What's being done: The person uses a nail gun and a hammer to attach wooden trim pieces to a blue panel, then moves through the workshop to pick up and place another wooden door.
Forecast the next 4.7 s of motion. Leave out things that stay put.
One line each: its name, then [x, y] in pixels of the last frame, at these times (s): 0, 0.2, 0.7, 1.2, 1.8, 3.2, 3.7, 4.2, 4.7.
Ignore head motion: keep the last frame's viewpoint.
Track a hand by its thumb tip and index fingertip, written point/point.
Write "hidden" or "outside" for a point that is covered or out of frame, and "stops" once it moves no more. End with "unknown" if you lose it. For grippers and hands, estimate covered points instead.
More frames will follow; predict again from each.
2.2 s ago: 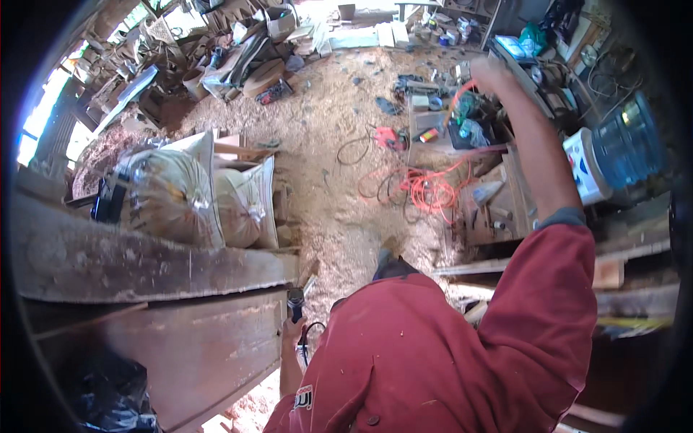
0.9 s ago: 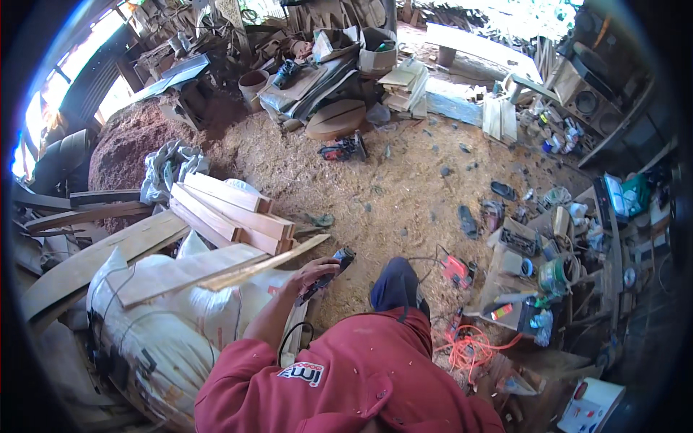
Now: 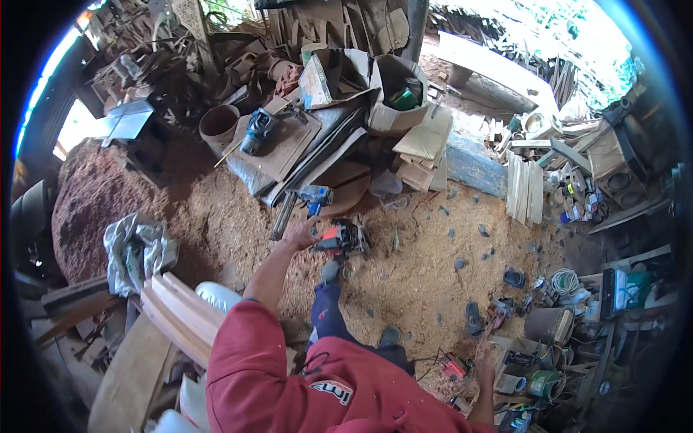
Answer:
blue nail gun: [304, 205] [294, 161] [289, 145] hidden hidden hidden hidden hidden hidden
left hand: [319, 240]/[317, 221] [300, 192]/[302, 181] [285, 168]/[288, 161] [324, 214]/[331, 209] [391, 320]/[389, 316] outside outside unknown
right hand: [476, 365]/[480, 361] [445, 405]/[447, 402] [406, 360]/[410, 361] [362, 353]/[371, 348] [327, 424]/[328, 423] outside outside outside outside

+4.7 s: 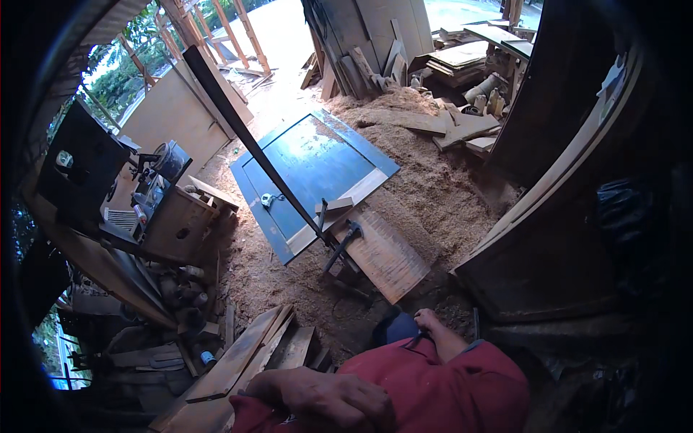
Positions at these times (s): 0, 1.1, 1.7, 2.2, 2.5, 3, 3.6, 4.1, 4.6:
black claw hammer: [343, 245] [347, 244] [339, 248] [319, 251] [326, 261] [322, 259] [317, 261] [331, 262] [374, 303]
long metal bar clamp: [263, 160] [270, 199] [269, 193] [269, 191] [273, 194] [266, 206] [258, 214] [237, 236] [195, 320]
left hand: outside [272, 164]/[273, 167] [271, 159]/[275, 164] [275, 158]/[283, 166] [281, 162]/[290, 166] [275, 170]/[286, 172] [280, 191]/[286, 195] [257, 202]/[272, 212] [188, 267]/[204, 268]
right hand: [414, 321]/[414, 315] [326, 267]/[335, 273] [329, 264]/[328, 267] [312, 266]/[309, 271] [315, 273]/[309, 278] [310, 273]/[310, 279] [310, 277]/[307, 285] [334, 285]/[339, 291] [390, 317]/[397, 318]

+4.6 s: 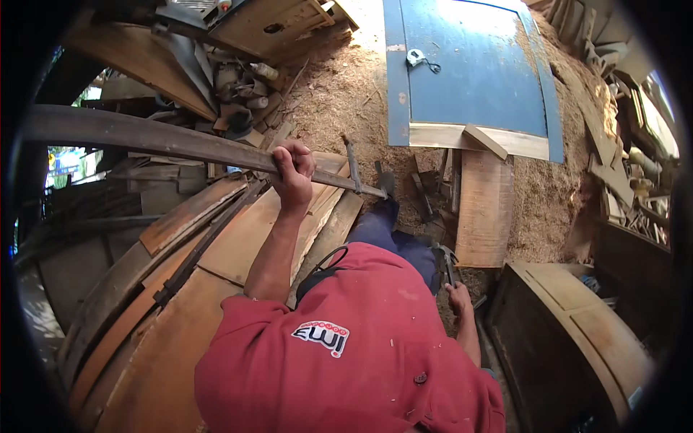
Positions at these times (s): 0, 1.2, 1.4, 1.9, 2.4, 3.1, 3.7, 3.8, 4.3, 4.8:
black claw hammer: [449, 268] [462, 245] [462, 255] [453, 259] [422, 160] [378, 65] outside outside outside outside
long metal bar clamp: [244, 158] [285, 210] [295, 206] [289, 201] [326, 169] [326, 169] [326, 169] hidden hidden hidden
left hand: [276, 148]/[303, 154] [280, 188]/[281, 195] [293, 208]/[279, 212] [273, 192]/[282, 195] [402, 162]/[400, 176] [332, 55]/[340, 61] [336, 48]/[342, 55] [342, 39]/[347, 47] [311, 12]/[314, 17] [323, 8]/[326, 12]
right hand: [447, 285]/[450, 287] [458, 259]/[465, 265] [455, 268]/[460, 277] [448, 274]/[454, 280] [431, 193]/[434, 185] [384, 99]/[395, 85] [394, 28]/[406, 23] [386, 2]/outside outside outside

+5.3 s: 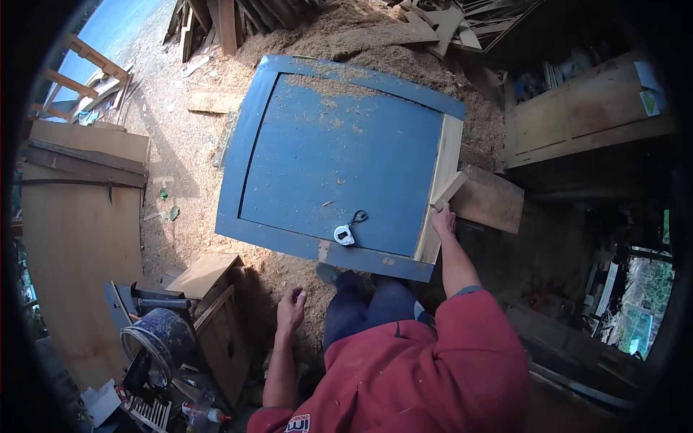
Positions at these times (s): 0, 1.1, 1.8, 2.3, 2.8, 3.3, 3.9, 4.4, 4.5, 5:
white tape measure: [343, 235] [390, 257] [239, 389] [211, 375] [190, 334] [184, 329] hidden hidden hidden hidden
small wooden block: [448, 191] [490, 208] stops
left hand: [304, 293]/[301, 289] [399, 254]/[385, 256] [237, 385]/[231, 389] [211, 367]/[204, 370] [192, 327]/[183, 326] [187, 324]/[170, 326] [211, 324]/[193, 326] [386, 328]/[388, 308] [397, 326]/[397, 307] [473, 277]/[465, 266]
right hand: [432, 209]/[445, 202] [429, 257]/[431, 235] [444, 236]/[442, 229] [368, 267]/[363, 256] [414, 262]/[412, 251] [397, 262]/[395, 251] [405, 292]/[408, 279] [437, 316]/[441, 309] [440, 319]/[444, 311] [484, 311]/[485, 306]

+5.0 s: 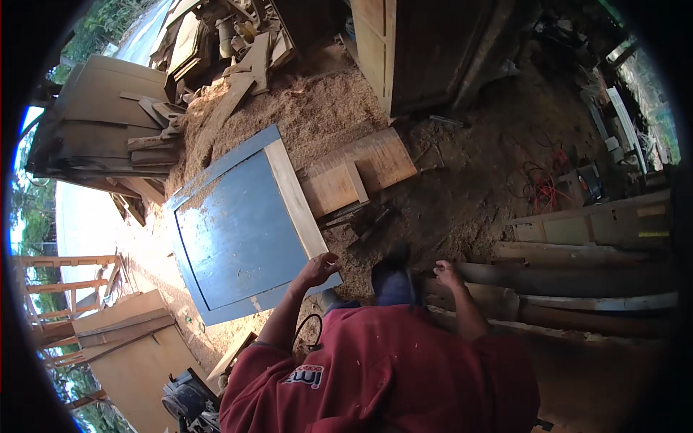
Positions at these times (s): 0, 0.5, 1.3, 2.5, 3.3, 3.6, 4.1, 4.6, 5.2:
left hand: [340, 266]/[335, 258] [343, 259]/[336, 261] [431, 133]/[426, 135] [588, 110]/[584, 116] [527, 74]/[521, 71] [567, 97]/[563, 95] [562, 83]/[558, 82] [561, 79]/[557, 77] [603, 83]/[601, 86]
right hand: [435, 270]/[438, 263] [452, 271]/[454, 264] [516, 220]/[518, 221] [544, 199]/[544, 200] [563, 141]/[562, 144] [577, 143]/[577, 143] [557, 158]/[555, 161] [584, 150]/[582, 153] [607, 121]/[607, 123]

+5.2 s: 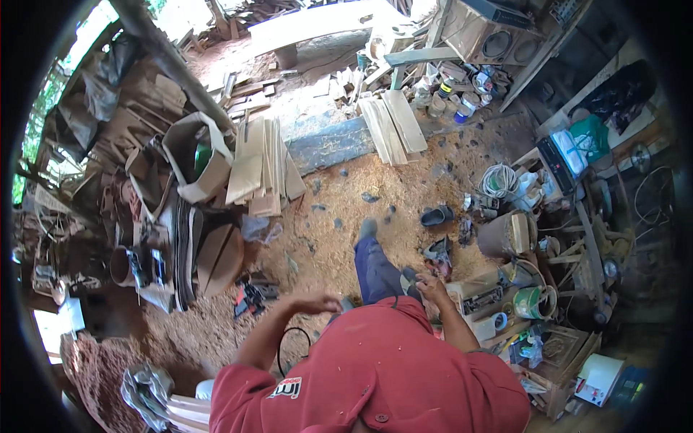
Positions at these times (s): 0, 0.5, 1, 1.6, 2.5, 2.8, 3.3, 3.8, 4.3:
left hand: [334, 309]/[336, 304] [284, 263]/[296, 266] [262, 152]/[269, 163] [271, 64]/[277, 69] outside outside [301, 11]/[300, 11] [304, 12]/[303, 12] [293, 30]/[290, 32]
right hand: [419, 286]/[419, 277] [422, 244]/[421, 245] [392, 137]/[391, 145] [353, 42]/[351, 46] [357, 72]/[359, 75] [341, 63]/[345, 66] [343, 61]/[344, 64] [338, 58]/[342, 61] [342, 42]/[343, 44]

